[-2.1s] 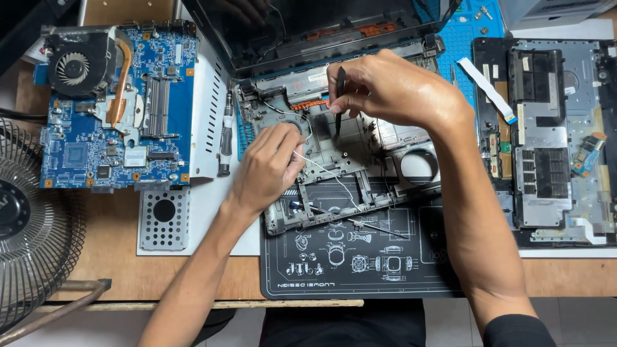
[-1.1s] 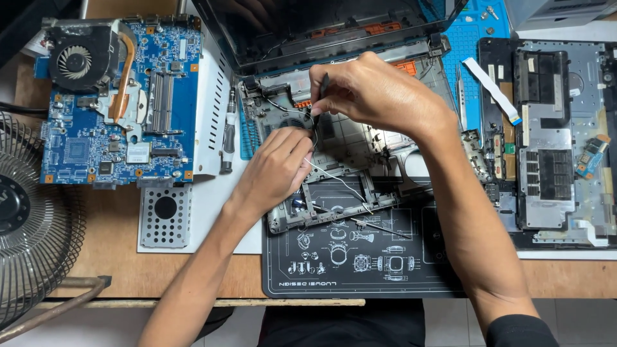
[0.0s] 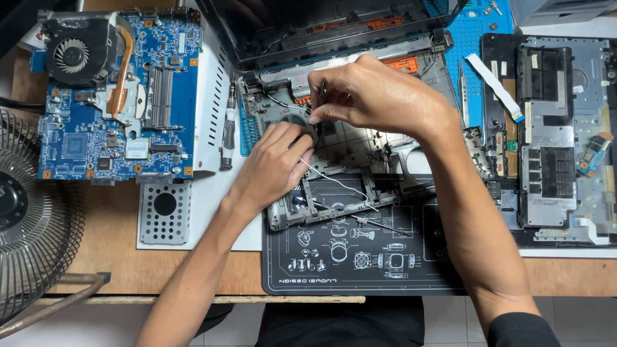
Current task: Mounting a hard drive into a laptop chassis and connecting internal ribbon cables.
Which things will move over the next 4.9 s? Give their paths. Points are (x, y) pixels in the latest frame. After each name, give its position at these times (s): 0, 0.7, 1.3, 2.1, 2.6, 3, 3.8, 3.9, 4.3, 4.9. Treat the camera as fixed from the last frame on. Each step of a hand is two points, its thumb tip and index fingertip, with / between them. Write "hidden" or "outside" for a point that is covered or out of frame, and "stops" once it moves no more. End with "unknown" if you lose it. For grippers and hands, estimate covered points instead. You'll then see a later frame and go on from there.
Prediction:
black tweezers: (320, 104) (322, 108) (323, 108) (322, 109) (323, 108) (321, 109) (309, 119) stops
thin white wire: (313, 170) (312, 171) (307, 172) (311, 173) (303, 177) (301, 177) (303, 176) (302, 176) (303, 178) (318, 166)
left hand: (311, 151)/(310, 146) (311, 150)/(308, 149) (309, 152)/(307, 151) (312, 154)/(311, 149) (305, 153)/(302, 152) (302, 160)/(304, 152) (302, 164)/(301, 157) (302, 165)/(302, 158) (303, 166)/(303, 159) (303, 160)/(303, 150)
right hand: (308, 120)/(330, 111) (314, 122)/(325, 115) (318, 119)/(324, 116) (320, 116)/(324, 116) (319, 118)/(325, 117) (316, 122)/(321, 119) (300, 137)/(316, 126) (299, 138)/(317, 126) (300, 140)/(317, 129) (302, 140)/(312, 133)

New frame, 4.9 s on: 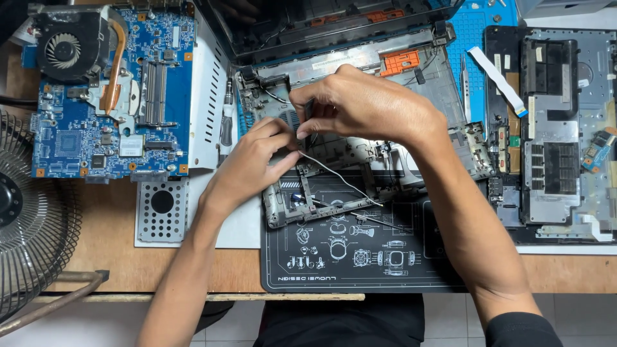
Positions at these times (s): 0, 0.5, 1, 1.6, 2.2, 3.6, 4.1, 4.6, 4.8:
black tweezers: (308, 117) (310, 116) (308, 116) (298, 109) (326, 172) (298, 138) (300, 136) (305, 134) (304, 132)
thin white wire: (317, 162) (326, 156) (304, 175) (305, 179) (307, 178) (297, 151) (298, 148) (296, 133) (293, 127)
left hand: (301, 156)/(302, 146) (312, 155)/(308, 152) (302, 155)/(297, 160) (298, 164)/(298, 160) (298, 158)/(292, 161) (295, 160)/(285, 162) (295, 159)/(288, 158) (291, 151)/(288, 147) (290, 148)/(288, 144)
right hand: (300, 135)/(310, 128) (305, 131)/(313, 127) (305, 132)/(314, 127) (297, 124)/(315, 128) (338, 207)/(343, 194) (297, 162)/(291, 161) (303, 155)/(297, 156) (307, 157)/(304, 158) (306, 149)/(303, 150)

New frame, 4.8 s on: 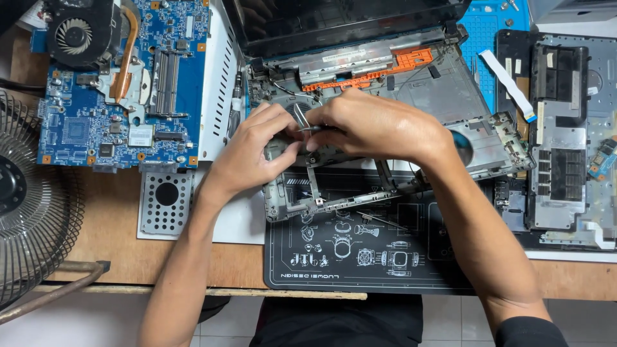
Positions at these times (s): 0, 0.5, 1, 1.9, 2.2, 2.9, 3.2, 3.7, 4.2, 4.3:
black tweezers: (314, 129) (312, 123) (316, 132) (333, 135) (350, 279) hidden hidden hidden hidden hidden
thin white wire: (303, 123) (300, 124) (299, 126) (306, 142) (307, 143) (307, 140) (308, 140) (309, 140) (297, 130) (298, 131)
left hand: (298, 144)/(296, 141) (298, 140)/(299, 138) (296, 132)/(297, 133) (304, 143)/(297, 140) (305, 146)/(300, 141) (303, 144)/(306, 127) (301, 145)/(308, 126) (301, 143)/(310, 129) (302, 149)/(301, 143) (302, 150)/(301, 143)
right hand: (316, 146)/(312, 147) (304, 145)/(301, 143) (306, 149)/(306, 150) (335, 161)/(357, 159) (373, 269)/(355, 265) (324, 208)/(305, 191) (332, 206)/(306, 181) (334, 201)/(309, 179) (329, 196)/(317, 179) (332, 194)/(321, 177)

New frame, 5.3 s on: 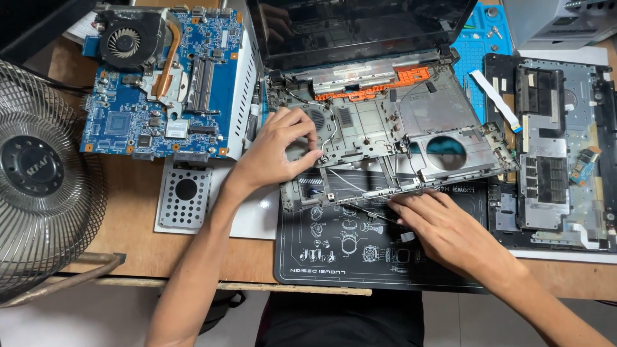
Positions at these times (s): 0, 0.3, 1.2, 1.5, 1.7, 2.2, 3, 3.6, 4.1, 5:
black tweezers: hidden hidden (344, 159) (342, 152) (346, 147) (355, 129) (349, 119) (337, 131) (338, 133) (518, 11)
thin white wire: (324, 160) (324, 161) (322, 149) (324, 144) (327, 141) (326, 143) (326, 142) (330, 147) (348, 146) (444, 117)
left hand: (319, 154)/(311, 151) (320, 155)/(320, 150) (321, 152)/(321, 149) (321, 152)/(322, 148) (321, 152)/(322, 149) (320, 153)/(321, 149) (321, 155)/(315, 152) (321, 161)/(316, 157) (311, 156)/(312, 160) (314, 154)/(321, 161)
right hand: (403, 225)/(395, 214) (391, 238)/(383, 224) (359, 166)/(358, 162) (356, 151)/(359, 154) (355, 148)/(353, 151) (354, 139)/(343, 135) (335, 129)/(342, 129) (337, 141)/(331, 141) (339, 146)/(335, 144) (485, 29)/outside

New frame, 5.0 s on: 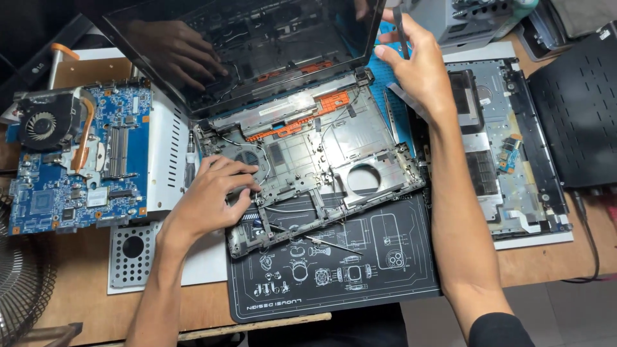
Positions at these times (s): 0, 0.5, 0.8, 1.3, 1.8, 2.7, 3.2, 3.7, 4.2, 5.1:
black tweezers: (401, 32) (404, 30) (405, 29) (427, 20) (437, 20) (433, 27) (402, 60) (392, 60) (394, 60) (386, 64)
open laptop chassis with screen: (301, 133) (302, 133) (302, 134) (291, 121) stops
thin black wire: (333, 122) (333, 122) (333, 122) (333, 122) (333, 122) (359, 102) stops
left hand: (248, 191)/(259, 194) (236, 106)/(234, 86) unknown
right hand: (378, 51)/(380, 12) (380, 45)/(381, 12) (378, 40)/(378, 10) (394, 24)/(396, 17) (400, 20)/(405, 8) (428, 34)/(414, 61) (388, 67)/(387, 74) (377, 66)/(381, 77) (379, 61)/(381, 72) (378, 67)/(376, 78)

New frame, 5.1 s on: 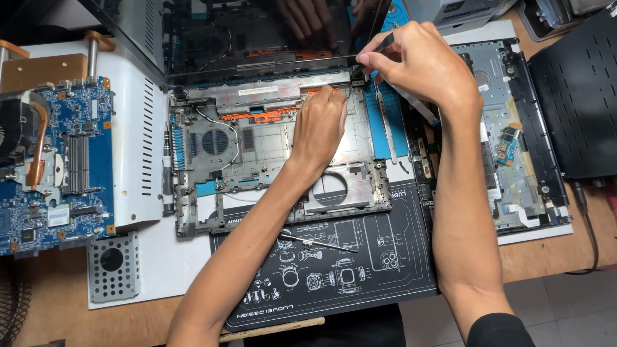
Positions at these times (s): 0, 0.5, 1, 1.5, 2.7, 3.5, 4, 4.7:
black tweezers: (375, 52) (374, 56) (378, 57) (374, 62) (378, 62) (373, 65) (373, 66) (367, 65)
thin black wire: (347, 94) (347, 95) (346, 97) (346, 96) (348, 96) (346, 97) (342, 100) (332, 103)
left hand: (342, 103)/(342, 100) (345, 104)/(344, 98) (339, 106)/(341, 96) (340, 104)/(342, 95) (346, 106)/(347, 105) (344, 103)/(344, 104) (332, 104)/(336, 100) (321, 103)/(327, 111)
right hand: (366, 56)/(365, 68) (360, 66)/(359, 71) (365, 61)/(374, 77) (362, 67)/(360, 74) (364, 68)/(364, 74) (360, 72)/(358, 74) (361, 72)/(359, 77) (355, 68)/(360, 76)

